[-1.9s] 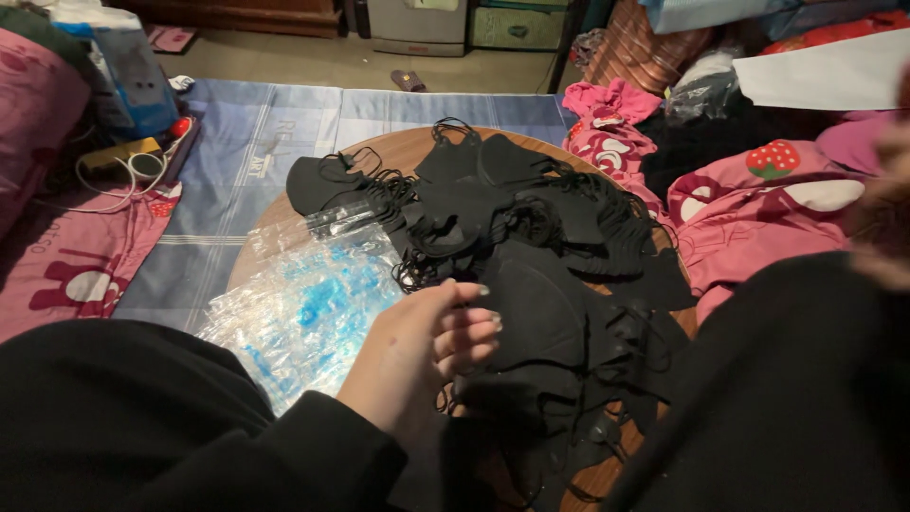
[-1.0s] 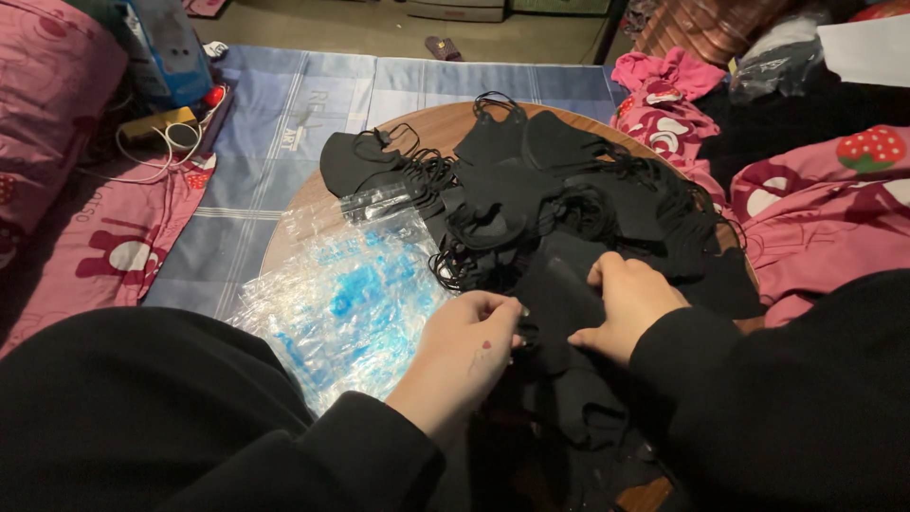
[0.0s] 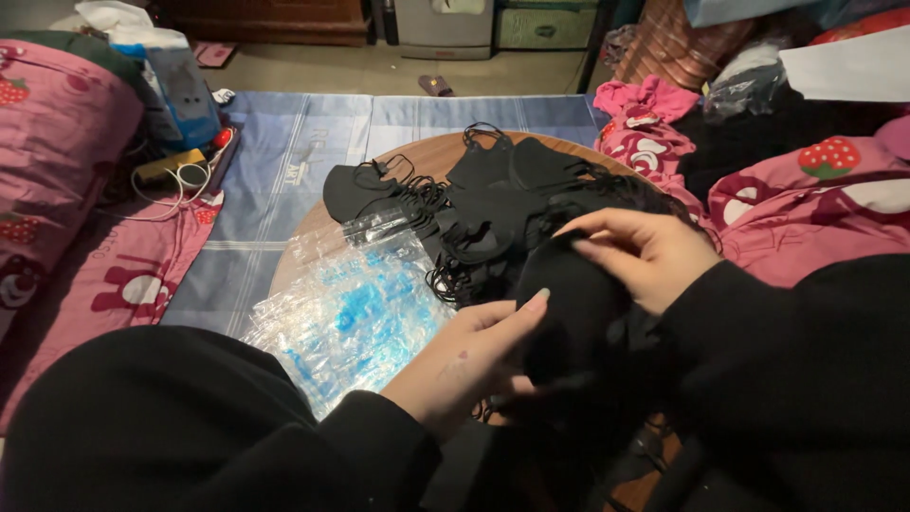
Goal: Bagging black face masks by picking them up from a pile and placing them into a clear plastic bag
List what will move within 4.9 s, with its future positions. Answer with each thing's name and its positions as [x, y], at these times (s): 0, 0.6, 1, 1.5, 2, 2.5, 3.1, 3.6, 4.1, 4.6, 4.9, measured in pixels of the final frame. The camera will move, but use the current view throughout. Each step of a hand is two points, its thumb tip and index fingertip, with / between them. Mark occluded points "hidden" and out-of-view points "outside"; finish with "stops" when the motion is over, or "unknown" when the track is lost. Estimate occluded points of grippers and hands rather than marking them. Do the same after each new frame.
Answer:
black face mask stack: [569, 310] [489, 301] [477, 284] [540, 290] [538, 293] [579, 316] [573, 319] [576, 318] [574, 319] [479, 271] [476, 272]
black face mask: hidden [565, 297] [568, 280] [597, 328] [637, 259] [590, 316] [574, 320] [574, 319] [573, 319] hidden hidden
left hand: [537, 300]/[550, 343] [471, 279]/[501, 310] [459, 258]/[478, 290] [542, 301]/[562, 340] [512, 269]/[561, 314] [534, 280]/[572, 351] [556, 306]/[574, 349] [561, 306]/[573, 344] [555, 308]/[563, 354] [460, 258]/[476, 293] [459, 261]/[467, 287]
right hand: [588, 255]/[564, 240] [573, 336]/[589, 276] [599, 263]/[618, 240] [600, 312]/[600, 301] [688, 241]/[692, 221] [604, 283]/[592, 266] [586, 283]/[575, 269] [587, 276]/[573, 267] [584, 281]/[572, 269] [582, 313]/[596, 289] [577, 337]/[596, 291]

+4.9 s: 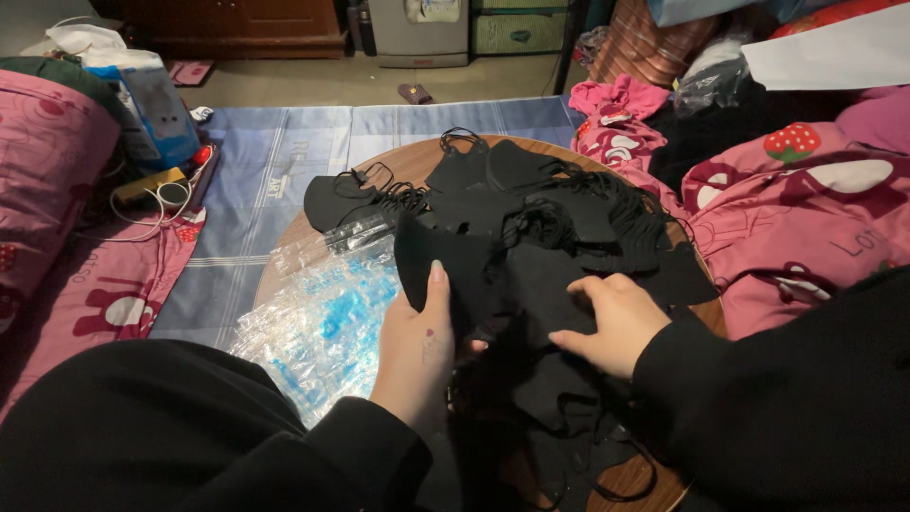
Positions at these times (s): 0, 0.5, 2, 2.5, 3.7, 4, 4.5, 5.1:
black face mask stack: [448, 277] [456, 277] [499, 288] [499, 302] [512, 334] [505, 313] [489, 291] [494, 293]
black face mask: [547, 296] [553, 298] [570, 317] [559, 292] hidden hidden hidden hidden
left hand: [435, 269]/[447, 294] [443, 264]/[462, 297] [510, 305]/[531, 332] [515, 298]/[537, 340] [523, 345]/[527, 375] [484, 295]/[492, 353] [466, 270]/[504, 324] [479, 274]/[502, 331]
right hand: [559, 337]/[575, 290] [578, 337]/[590, 300] [586, 271]/[579, 263] [581, 275]/[585, 243] [530, 335]/[506, 274] [565, 334]/[556, 317] [594, 363]/[597, 297] [587, 342]/[603, 281]

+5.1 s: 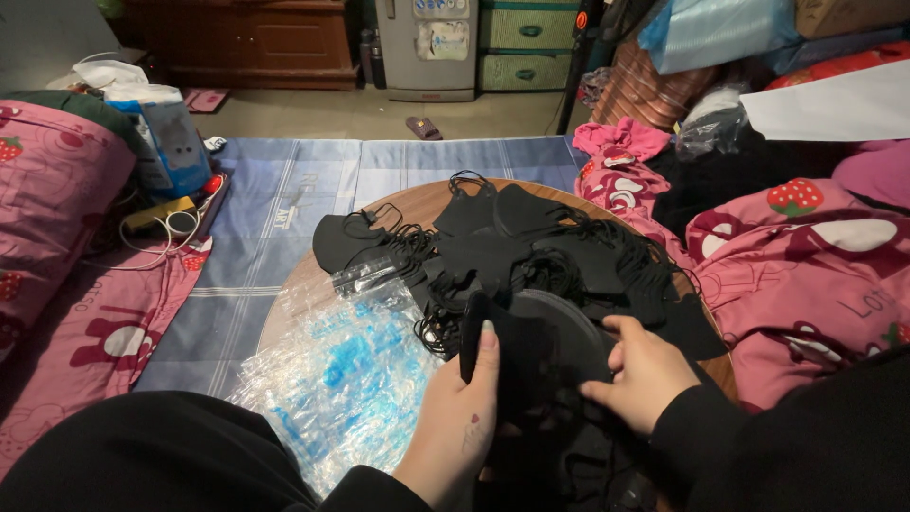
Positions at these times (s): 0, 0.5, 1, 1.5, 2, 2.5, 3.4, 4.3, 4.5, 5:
black face mask stack: [500, 348] [491, 344] [494, 347] [528, 369] [499, 350] [543, 363] [547, 367] [485, 332] [470, 330] [502, 340]
black face mask: [564, 341] [547, 336] [571, 290] [566, 349] [563, 330] [555, 362] hidden hidden hidden hidden
left hand: [486, 329]/[509, 388] [494, 333]/[510, 394] [503, 334]/[494, 401] [541, 366]/[562, 417] [511, 345]/[532, 376] [535, 355]/[558, 396] [532, 360]/[548, 407] [473, 321]/[497, 366] [460, 309]/[489, 362] [506, 361]/[507, 372]
right hand: [593, 393]/[609, 329] [580, 368]/[585, 308] [625, 289]/[632, 287] [585, 312]/[579, 293] [586, 319]/[596, 282] [571, 337]/[557, 308] [558, 345]/[550, 298] [581, 356]/[581, 325] [575, 362]/[588, 321] [586, 385]/[598, 338]

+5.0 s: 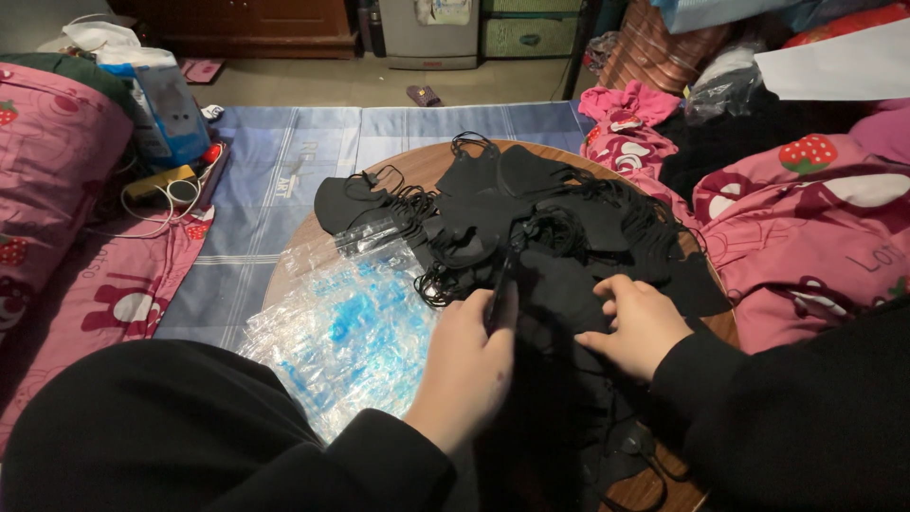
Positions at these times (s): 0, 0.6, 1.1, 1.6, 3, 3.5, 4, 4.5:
black face mask stack: [505, 292] [508, 292] [503, 292] [551, 321] [541, 317] [482, 283] [475, 281] [486, 286]
black face mask: [562, 299] [589, 259] [596, 279] [557, 321] hidden hidden hidden hidden
left hand: [509, 311]/[510, 323] [505, 326]/[511, 325] [514, 288]/[532, 334] [551, 311]/[572, 351] [539, 351]/[538, 345] [453, 247]/[478, 291] [455, 264]/[500, 310] [469, 269]/[510, 315]
right hand: [588, 343]/[601, 297] [641, 223]/[648, 227] [623, 247]/[624, 210] [567, 293]/[548, 259] [532, 330]/[531, 270] [566, 297]/[579, 280] [590, 341]/[603, 292] [588, 340]/[599, 295]

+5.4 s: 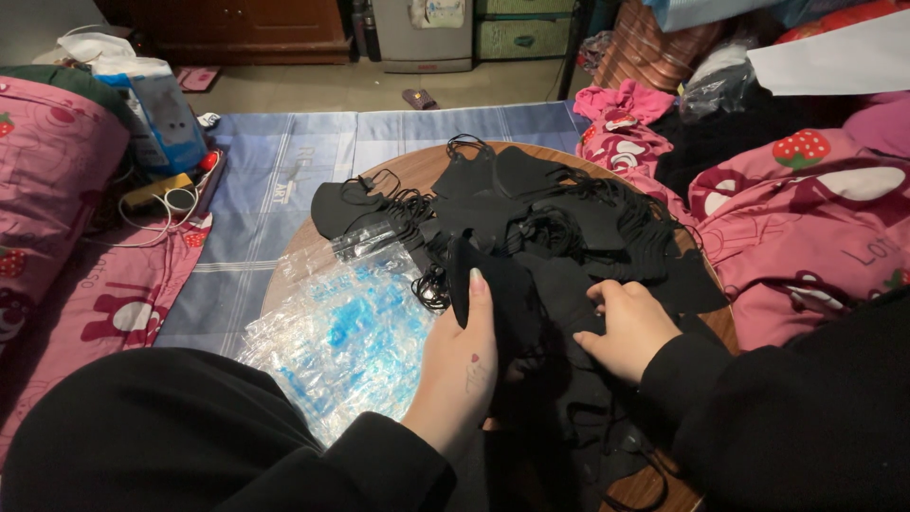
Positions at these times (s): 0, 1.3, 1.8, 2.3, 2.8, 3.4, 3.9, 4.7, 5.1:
black face mask stack: [491, 292] [497, 295] [501, 299] [511, 307] [523, 311] [528, 311] [531, 314] stops
left hand: [476, 279]/[509, 325] [484, 281]/[512, 341] [493, 289]/[519, 338] [512, 308]/[527, 353] [516, 320]/[536, 351] [522, 322]/[539, 353] [527, 324]/[544, 356] stops
right hand: [585, 339]/[596, 295] [585, 340]/[591, 294] [585, 340]/[588, 296] [582, 343]/[575, 300] [570, 351]/[569, 301] [568, 352]/[568, 302] stops

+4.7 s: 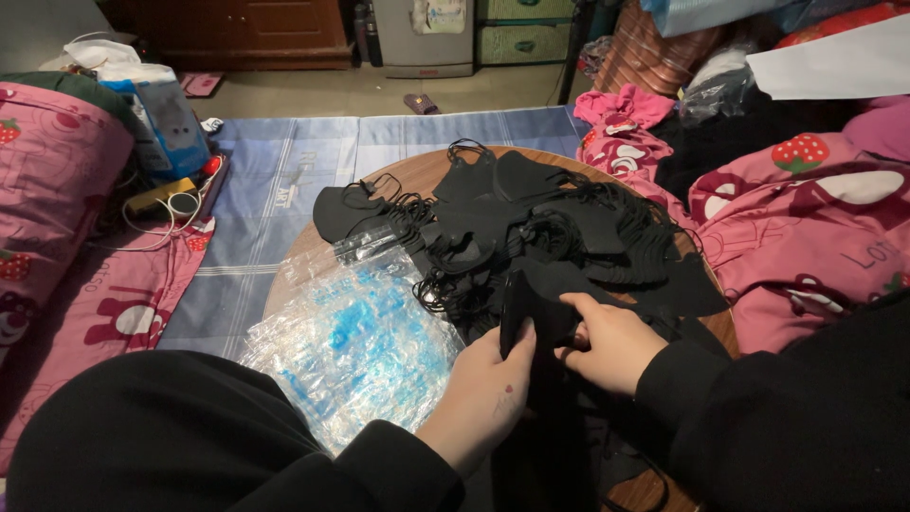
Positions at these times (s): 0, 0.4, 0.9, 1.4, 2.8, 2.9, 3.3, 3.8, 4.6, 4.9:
left hand: [527, 327]/[542, 358] [530, 330]/[543, 362] [532, 334]/[546, 366] [531, 338]/[544, 362] [536, 343]/[546, 372] [536, 342]/[544, 372] [535, 346]/[539, 375] [537, 347]/[541, 375] [538, 348]/[540, 382] [538, 349]/[544, 383]

